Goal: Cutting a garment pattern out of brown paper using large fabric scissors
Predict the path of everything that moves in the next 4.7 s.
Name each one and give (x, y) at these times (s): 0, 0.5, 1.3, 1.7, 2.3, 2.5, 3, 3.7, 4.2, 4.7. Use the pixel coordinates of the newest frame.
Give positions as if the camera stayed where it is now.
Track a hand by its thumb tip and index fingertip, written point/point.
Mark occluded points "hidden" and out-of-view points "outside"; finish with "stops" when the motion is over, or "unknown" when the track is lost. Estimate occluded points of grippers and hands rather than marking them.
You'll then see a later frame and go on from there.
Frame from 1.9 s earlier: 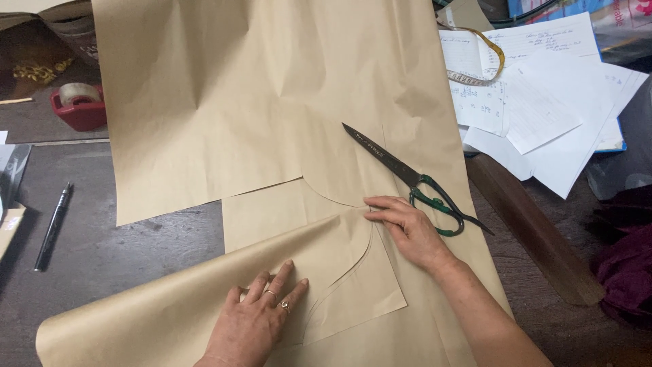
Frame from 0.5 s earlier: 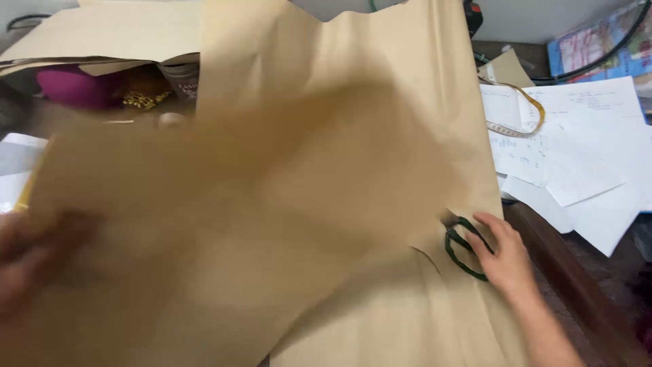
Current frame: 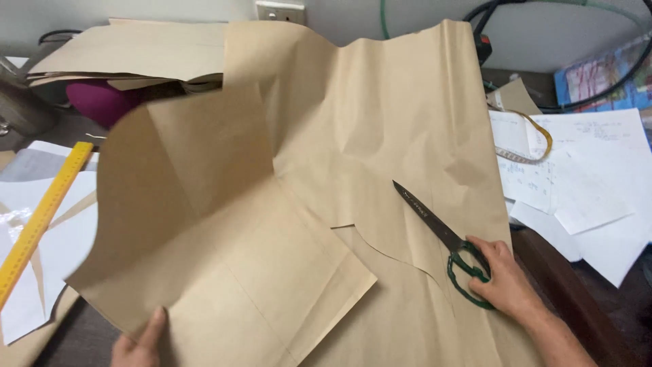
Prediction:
large green-handled scissors: (452, 245) (423, 277) (426, 305) (437, 306) (451, 308) (435, 309) (418, 314) (431, 308) stops
brown paper sleeve pattern piece: (214, 245) (219, 273) (253, 345) (246, 350) (221, 350) (211, 348) (214, 354) (215, 337) (228, 339) (223, 347)
left hand: (161, 310)/(158, 312) (177, 348)/outside outside outside (330, 307)/(298, 276) (330, 310)/(297, 278) (329, 309)/(297, 278) (330, 304)/(298, 272) (328, 308)/(295, 279) (329, 308)/(295, 279)
right hand: (475, 280)/(468, 238) (430, 304)/(429, 282) (438, 307)/(439, 312) unknown

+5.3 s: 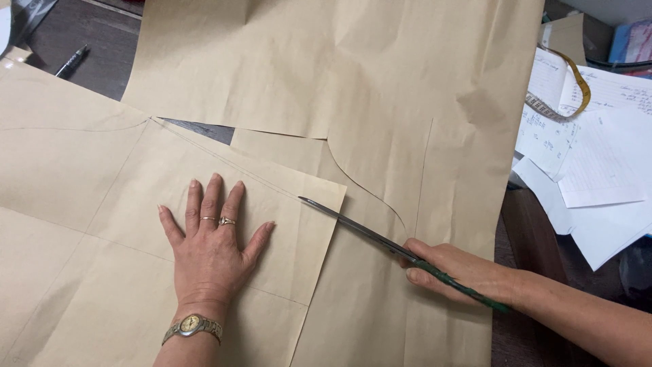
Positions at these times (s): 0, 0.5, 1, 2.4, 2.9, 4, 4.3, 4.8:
large green-handled scissors: (392, 247) (394, 246) (394, 245) (376, 236) (376, 235) (362, 231) stops
right hand: (407, 272)/(409, 276) (405, 269)/(417, 276) (404, 268)/(420, 276) (382, 257)/(402, 266) (382, 256)/(402, 265) (361, 246)/(384, 257) (363, 247)/(382, 258) (358, 245)/(381, 255)

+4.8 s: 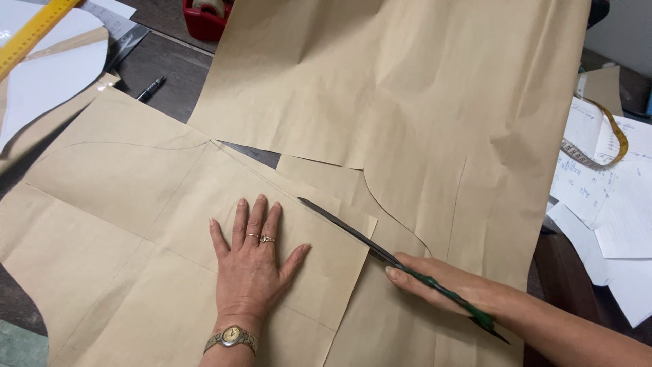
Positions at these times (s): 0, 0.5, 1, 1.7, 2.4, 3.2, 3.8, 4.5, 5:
large green-handled scissors: (389, 259) (373, 248) (369, 245) (356, 238) (377, 270) (338, 253) (350, 250) (378, 269) (438, 300)
brown paper sleeve pattern piece: (173, 253) (177, 253) (179, 256) (181, 254) (196, 257) (169, 238) (171, 233) (187, 249) (266, 293)
left hand: (306, 247)/(275, 205) (307, 247)/(274, 204) (308, 246)/(274, 203) (309, 246)/(272, 203) (300, 286)/(297, 262) (268, 231)/(245, 184) (347, 297)/(342, 273) (303, 323)/(307, 298) (343, 335)/(331, 344)
right hand: (388, 273)/(410, 286) (370, 261)/(390, 275) (366, 257)/(382, 273) (347, 246)/(370, 264) (375, 284)/(395, 297) (363, 346)/(345, 271) (351, 253)/(361, 285) (377, 274)/(386, 302) (451, 314)/(450, 336)

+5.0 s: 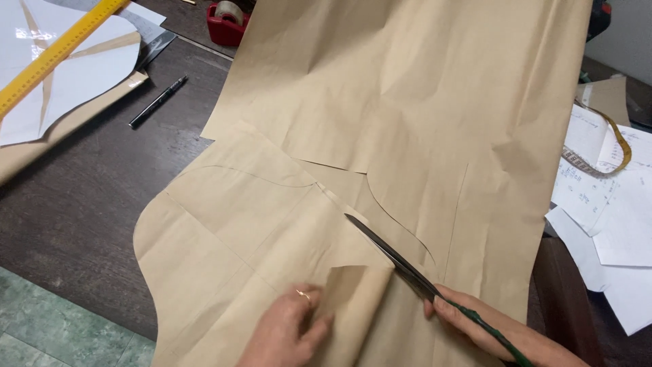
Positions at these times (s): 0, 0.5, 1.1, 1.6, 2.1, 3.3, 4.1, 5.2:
large green-handled scissors: (423, 285) (419, 284) (421, 283) (422, 288) (419, 289) (415, 287) (408, 279) (401, 271)
brown paper sleeve pattern piece: (260, 270) (253, 264) (255, 262) (246, 262) (242, 254) (241, 249) stops
left hand: (329, 314)/(318, 323) (306, 310)/(309, 297) (301, 312)/(307, 297) (299, 313)/(286, 318) (296, 308)/(280, 311) (290, 313)/(292, 304) (292, 313)/(274, 316) (293, 316)/(281, 312)
right hand: (434, 299)/(433, 322) (458, 339)/(426, 298) outside/(431, 304) (424, 303)/(411, 313) (420, 301)/(410, 313) (413, 303)/(430, 321) (402, 287)/(417, 305) (391, 278)/(409, 297)

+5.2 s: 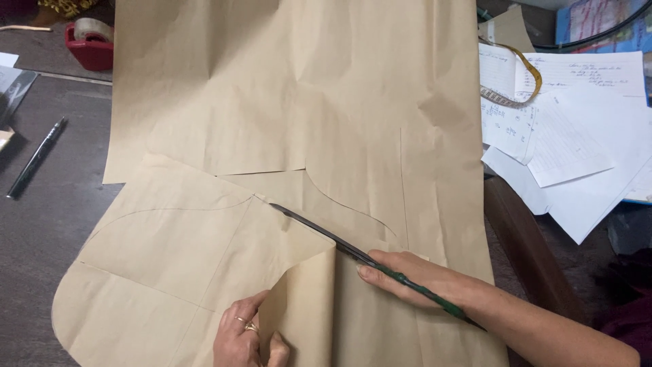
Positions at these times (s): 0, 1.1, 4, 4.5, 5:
large green-handled scissors: (369, 260) (364, 256) (375, 273) (372, 275) (376, 255)
brown paper sleeve pattern piece: (196, 292) (197, 292) hidden (162, 327) (160, 325)
right hand: (361, 271)/(383, 283) (356, 266)/(382, 277) (382, 279)/(389, 299) (387, 292)/(391, 303) (398, 262)/(384, 279)

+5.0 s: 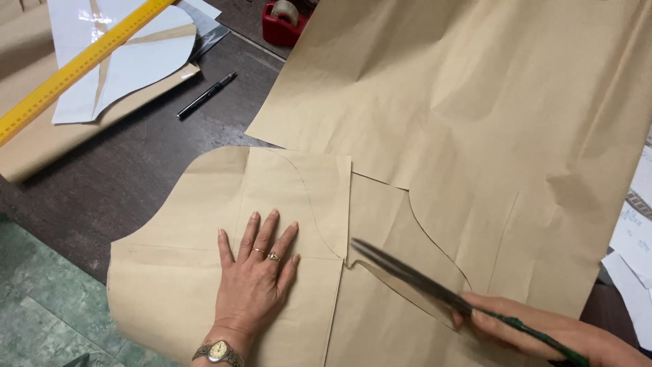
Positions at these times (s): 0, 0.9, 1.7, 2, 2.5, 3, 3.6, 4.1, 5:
large green-handled scissors: (450, 299) (423, 308) (427, 307) (429, 308) (426, 310) (418, 314) (413, 323) (414, 326) (418, 329)
right hand: (474, 317)/(447, 325) (428, 326)/(434, 345) (430, 330)/(446, 342) (431, 328)/(433, 343) (426, 328)/(440, 347) (420, 333)/(422, 352) (412, 340)/(386, 335) (412, 341)/(403, 359) (414, 341)/(396, 342)

